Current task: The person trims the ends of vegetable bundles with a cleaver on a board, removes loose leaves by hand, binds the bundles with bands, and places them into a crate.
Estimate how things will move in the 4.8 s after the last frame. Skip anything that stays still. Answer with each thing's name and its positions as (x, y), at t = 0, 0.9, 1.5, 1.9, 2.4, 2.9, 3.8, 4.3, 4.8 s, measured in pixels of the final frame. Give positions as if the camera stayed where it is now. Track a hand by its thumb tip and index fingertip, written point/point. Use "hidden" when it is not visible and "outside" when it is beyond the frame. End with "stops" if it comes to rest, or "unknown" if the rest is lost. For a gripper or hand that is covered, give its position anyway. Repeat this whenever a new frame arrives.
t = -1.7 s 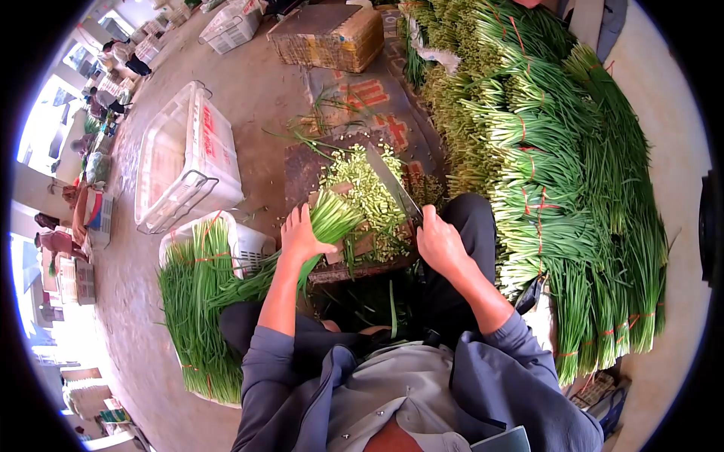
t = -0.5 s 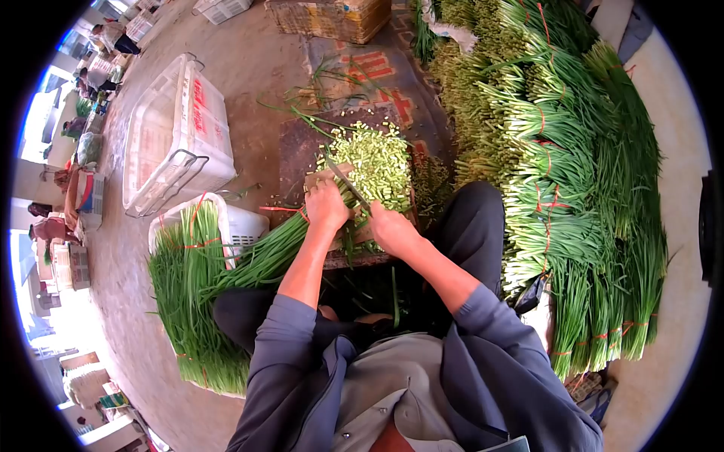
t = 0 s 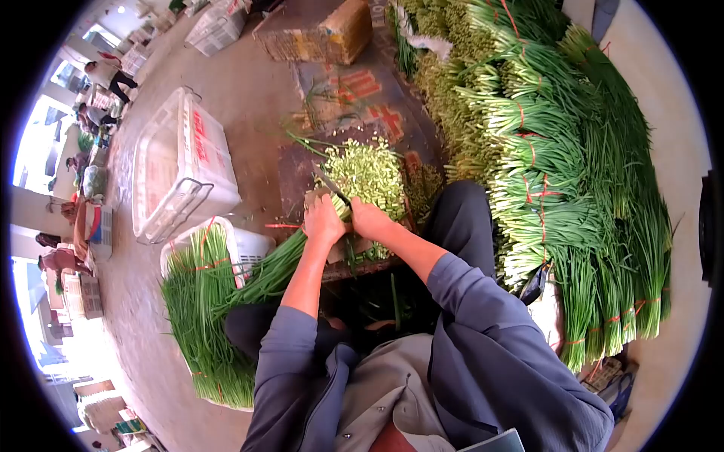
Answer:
steel cleaver with black handle: (335, 189) (363, 195) stops
bundle of green chives with red bands: (281, 262) (282, 240) (294, 251) (287, 255) (274, 259) (261, 258) (252, 262) (283, 246) (298, 245)
left hand: (348, 225)/(325, 196) (308, 288)/(282, 271) (288, 249)/(306, 237) (282, 253)/(296, 238) (254, 260)/(271, 242) (251, 263)/(264, 243) (238, 272)/(254, 249) (283, 260)/(288, 244) (297, 257)/(305, 242)
right hand: (354, 214)/(360, 208) (321, 217)/(290, 242) (327, 284)/(328, 241) (310, 269)/(314, 260) (359, 238)/(356, 237) (317, 292)/(323, 285) (349, 296)/(354, 291) (271, 265)/(268, 256) (277, 234)/(277, 233)

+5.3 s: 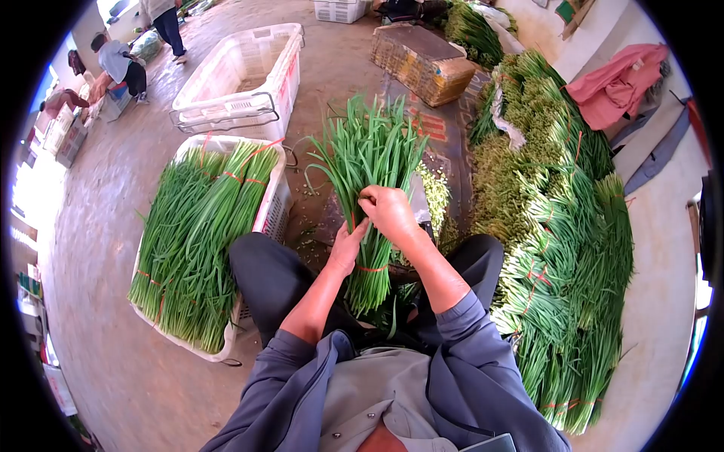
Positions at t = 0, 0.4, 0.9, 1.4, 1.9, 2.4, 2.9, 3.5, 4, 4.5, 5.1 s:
bundle of green chives with red bands: (368, 207) (357, 212) (337, 214) (334, 207) (326, 206) (325, 202) (324, 204) (318, 202) (307, 198) (298, 196) (299, 199)
left hand: (364, 218)/(368, 214) (346, 208)/(360, 209) (326, 206)/(340, 205) (326, 207)/(336, 209) (318, 202)/(332, 200) (314, 201)/(326, 196) (314, 202)/(316, 198) (304, 199)/(313, 192) (295, 199)/(294, 192) stops
right hand: (362, 199)/(363, 192) (375, 242)/(370, 236) (438, 208)/(434, 205) (344, 231)/(350, 225) (366, 234)/(371, 237) (352, 287)/(351, 284) (347, 242)/(352, 235) (424, 206)/(426, 210) (354, 252)/(362, 251) (375, 305)/(376, 302) (359, 266)/(366, 264)

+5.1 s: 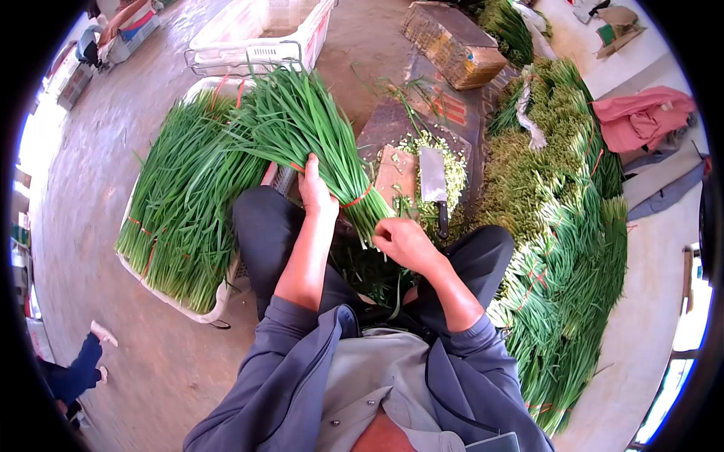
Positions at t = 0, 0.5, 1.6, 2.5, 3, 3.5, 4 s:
bundle of green chives with red bands: (321, 156) (314, 154) (381, 183) (393, 183) (396, 185) (399, 185) (408, 180)
left hand: (312, 154)/(311, 145) (298, 152)/(305, 142) (385, 200)/(376, 179) (399, 217)/(386, 184) (399, 222)/(388, 186) (397, 223)/(385, 186) (398, 225)/(389, 193)
right hand: (379, 236)/(385, 235) (495, 334)/(494, 327) (389, 218)/(390, 201) (435, 186)/(435, 192) (428, 178)/(423, 181) (420, 152)/(417, 166) (480, 131)/(474, 122)

